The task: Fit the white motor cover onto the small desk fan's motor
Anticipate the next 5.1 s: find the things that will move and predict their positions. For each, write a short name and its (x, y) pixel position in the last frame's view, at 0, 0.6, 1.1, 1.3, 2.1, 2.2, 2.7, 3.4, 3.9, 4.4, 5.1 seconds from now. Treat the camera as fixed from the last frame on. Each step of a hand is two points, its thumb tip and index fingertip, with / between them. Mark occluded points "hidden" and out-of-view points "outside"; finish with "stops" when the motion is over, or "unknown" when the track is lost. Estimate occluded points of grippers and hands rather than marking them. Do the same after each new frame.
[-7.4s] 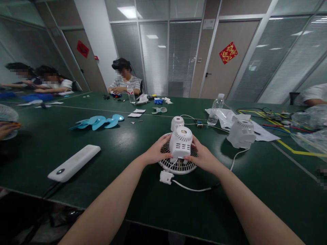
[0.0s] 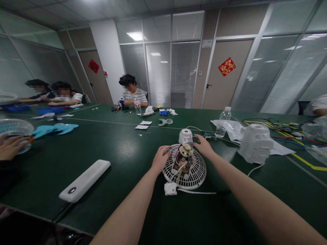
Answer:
small white desk fan with grille and motor: (184, 166) (184, 166) (190, 169) (191, 172) (192, 177) (192, 178) stops
white vented motor cover: (185, 137) (197, 132) (206, 147) (202, 154) (196, 159) stops
left hand: (169, 152)/(171, 147) (170, 154)/(172, 147) (178, 156)/(179, 150) (180, 155)/(181, 149) (188, 175)/(186, 149) stops
right hand: (194, 143)/(194, 134) (196, 139)/(204, 128) (207, 159)/(220, 139) (202, 163)/(213, 143) (198, 178)/(207, 148) (199, 178)/(207, 149) (201, 178)/(206, 149) (202, 175)/(203, 151) stops

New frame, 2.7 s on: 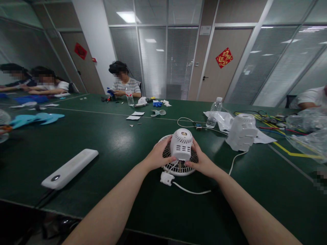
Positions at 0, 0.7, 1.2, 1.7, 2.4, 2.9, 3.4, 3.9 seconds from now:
small white desk fan with grille and motor: (179, 163) (180, 164) (180, 164) (180, 164) (180, 164) (180, 164) (174, 158) (174, 158)
left hand: (174, 158)/(173, 135) (175, 160)/(173, 137) (175, 162)/(173, 137) (175, 160)/(172, 137) (174, 160)/(173, 137) (175, 161)/(173, 136) (157, 138)/(159, 133) (149, 144)/(152, 136)

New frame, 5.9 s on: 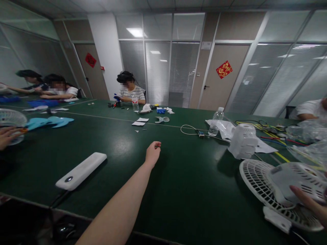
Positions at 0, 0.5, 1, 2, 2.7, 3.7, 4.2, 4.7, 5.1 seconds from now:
small white desk fan with grille and motor: hidden (269, 182) (269, 182) (269, 182) (269, 182) (269, 182) (235, 182) (218, 182) (180, 173)
white vented motor cover: hidden (294, 176) (262, 120) hidden (211, 123) (182, 118) stops
stack of white motor covers: (243, 142) (243, 142) (243, 142) hidden (207, 135) (180, 130) stops
left hand: (159, 148)/(161, 143) (158, 148)/(161, 143) (158, 148)/(161, 143) (158, 148)/(160, 143) (159, 148)/(161, 143) (159, 148)/(161, 143) (159, 148)/(161, 144) (161, 148)/(163, 144) (166, 148)/(168, 149)

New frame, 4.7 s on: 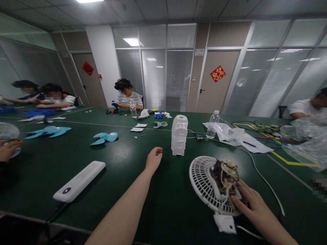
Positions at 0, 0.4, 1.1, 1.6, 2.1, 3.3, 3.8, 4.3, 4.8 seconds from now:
small white desk fan with grille and motor: (217, 184) (180, 177) (177, 173) (177, 172) (176, 171) (178, 170) (178, 170) (186, 172) (186, 171)
white vented motor cover: (180, 123) (180, 123) (180, 123) (180, 123) (180, 122) (184, 152) (181, 156) (183, 157) (184, 155)
left hand: (161, 153)/(163, 149) (165, 153)/(168, 154) (167, 153)/(169, 151) (166, 152)/(168, 150) (166, 152)/(168, 150) (164, 149)/(165, 148) (168, 148)/(168, 143) (180, 175)/(176, 144) (180, 170)/(175, 145)
right hand: (233, 195)/(232, 180) (190, 191)/(193, 170) (188, 184)/(191, 165) (193, 139)/(193, 130) (178, 128)/(183, 116) (185, 162)/(193, 143) (184, 169)/(188, 149) (185, 173)/(194, 148) (187, 170)/(194, 147)

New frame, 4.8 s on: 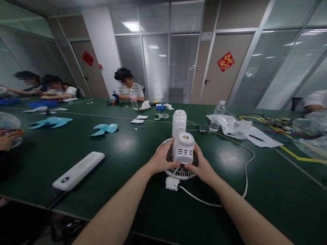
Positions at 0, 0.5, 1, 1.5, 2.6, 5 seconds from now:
small white desk fan with grille and motor: (180, 167) (181, 167) (181, 168) (181, 168) hidden (265, 181)
white vented motor cover: (183, 148) (183, 147) (183, 147) (183, 149) hidden (238, 140)
left hand: (178, 164)/(174, 138) (177, 163)/(172, 136) (177, 163)/(172, 136) (178, 164)/(174, 137) (155, 141)/(158, 140) (159, 142)/(159, 145)

